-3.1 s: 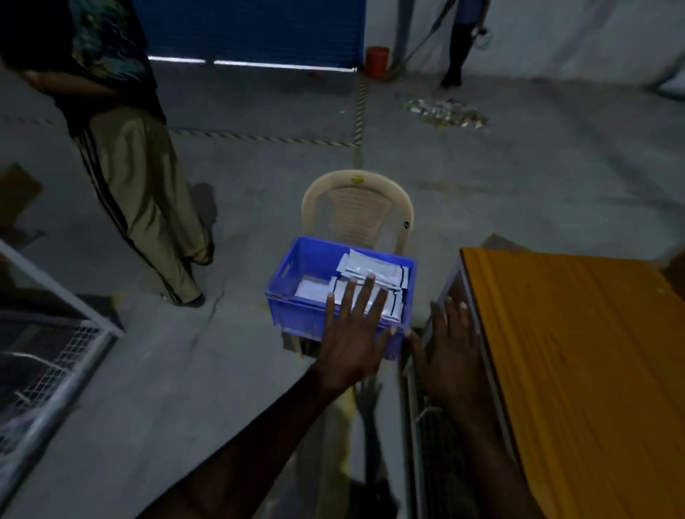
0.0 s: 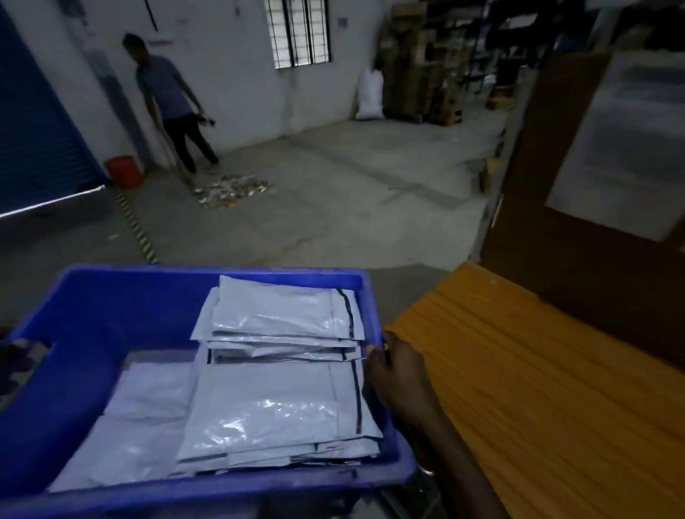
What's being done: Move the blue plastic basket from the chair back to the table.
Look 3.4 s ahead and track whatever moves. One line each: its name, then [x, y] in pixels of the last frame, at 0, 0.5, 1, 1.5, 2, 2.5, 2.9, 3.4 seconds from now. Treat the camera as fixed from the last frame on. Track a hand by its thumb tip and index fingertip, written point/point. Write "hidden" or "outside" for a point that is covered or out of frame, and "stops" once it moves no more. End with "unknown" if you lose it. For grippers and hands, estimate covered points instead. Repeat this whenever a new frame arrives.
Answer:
blue plastic basket with white packets: [203, 391] [328, 341] [580, 360] [617, 347] [582, 319] [574, 307] [571, 299] [579, 297]
left hand: [103, 369]/[97, 346] [80, 223]/[81, 214] [375, 232]/[380, 233] [461, 242]/[460, 241] [465, 235]/[465, 234] [468, 227]/[469, 227] [471, 223]/[471, 226] [493, 225]/[485, 212]
right hand: [372, 346]/[366, 350] [555, 297]/[541, 299] outside outside outside outside outside outside

